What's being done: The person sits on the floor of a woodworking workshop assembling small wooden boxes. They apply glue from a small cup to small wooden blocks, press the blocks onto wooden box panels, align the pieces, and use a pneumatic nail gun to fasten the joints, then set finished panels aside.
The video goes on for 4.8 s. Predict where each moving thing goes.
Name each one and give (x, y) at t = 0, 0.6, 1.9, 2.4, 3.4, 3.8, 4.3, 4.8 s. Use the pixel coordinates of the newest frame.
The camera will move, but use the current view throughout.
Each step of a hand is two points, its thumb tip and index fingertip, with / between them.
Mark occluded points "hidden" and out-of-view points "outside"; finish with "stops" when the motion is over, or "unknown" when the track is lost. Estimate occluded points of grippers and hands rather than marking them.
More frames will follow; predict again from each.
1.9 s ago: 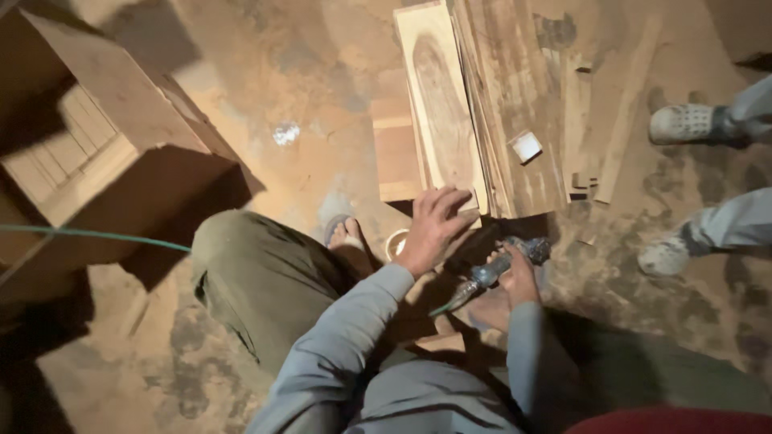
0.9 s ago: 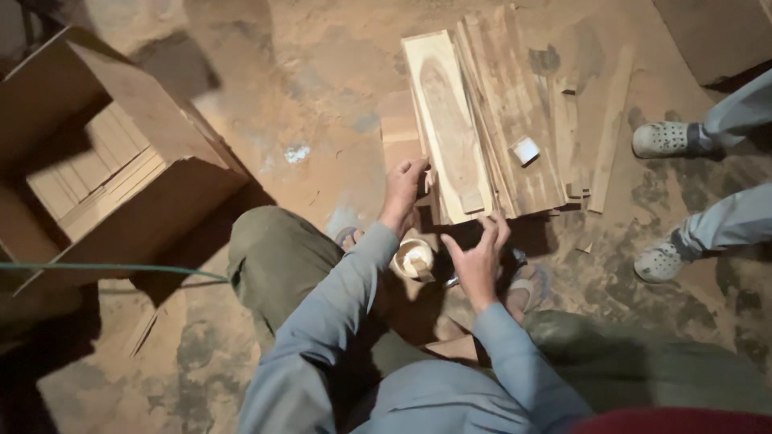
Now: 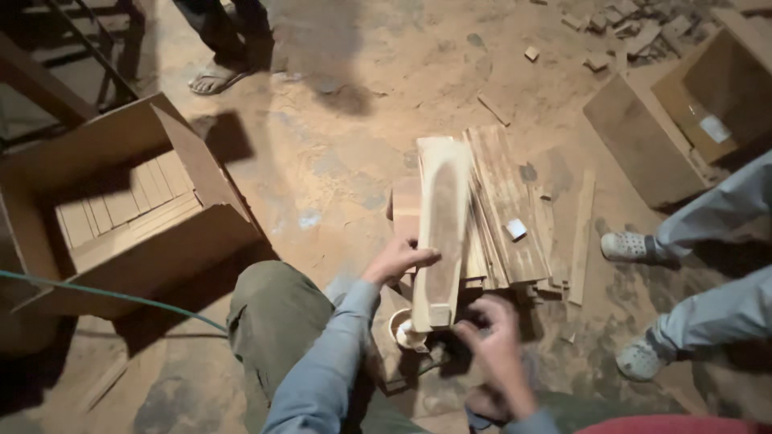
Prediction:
pale wooden panel with dark oval grain: (442, 229) (501, 326) (453, 227) stops
small wooden block with one glued face: (516, 229) (516, 229) (516, 229) (516, 229) (485, 296) (480, 296) (475, 296) (470, 297)
left hand: (442, 255)/(442, 253) (449, 288)/(451, 272) (473, 329)/(475, 308) (464, 329)/(466, 305) (469, 329)/(464, 275) (467, 327)/(458, 276) (466, 326)/(464, 283) (463, 327)/(462, 285)
right hand: (461, 322)/(489, 293) (542, 350)/(534, 350) (508, 330)/(499, 330) (523, 259)/(543, 244) (486, 297)/(502, 282) (467, 296)/(474, 286) (461, 301)/(468, 287) (505, 317)/(507, 317)

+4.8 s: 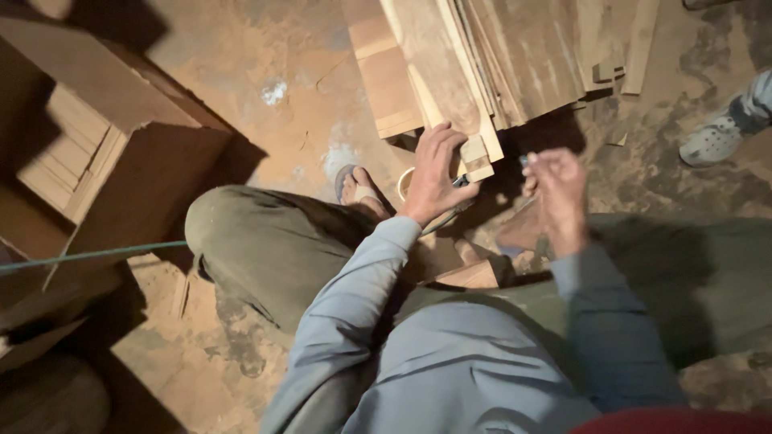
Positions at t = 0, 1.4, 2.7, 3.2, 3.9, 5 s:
blue pneumatic nail gun: hidden (640, 179) (514, 116) (516, 116) (524, 125) (518, 179)
small wooden block with one glued face: (474, 149) (466, 128) (471, 125) (468, 126) (468, 122) (461, 120)
left hand: (474, 183)/(463, 135) (470, 165)/(458, 114) (480, 159)/(463, 105) (480, 159)/(462, 105) (480, 158)/(461, 105) (471, 167)/(471, 151)
right hand: (526, 156)/(529, 155) (625, 181)/(626, 175) (504, 134)/(503, 108) (513, 136)/(522, 106) (520, 152)/(528, 119) (505, 156)/(502, 153)

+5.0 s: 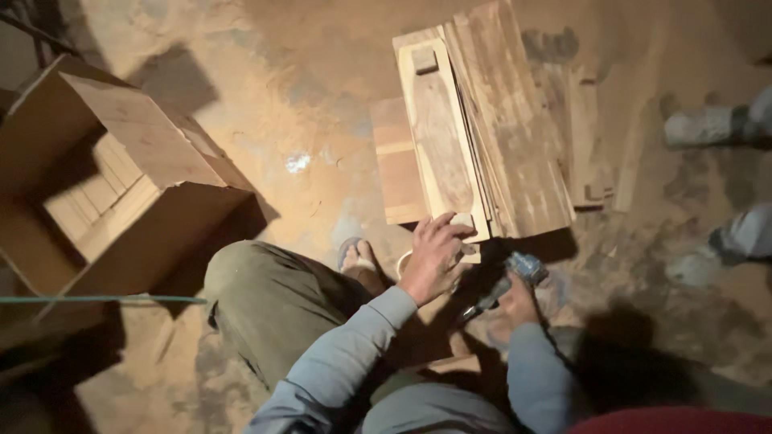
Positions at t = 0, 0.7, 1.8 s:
pale wooden panel with dark oval grain: (443, 139) (443, 146) (700, 89)
left hand: (466, 265)/(468, 251) (438, 199)/(432, 208) (410, 193)/(410, 192)
right hand: (501, 254)/(498, 251) (487, 229)/(474, 228) (715, 180)/(710, 162)

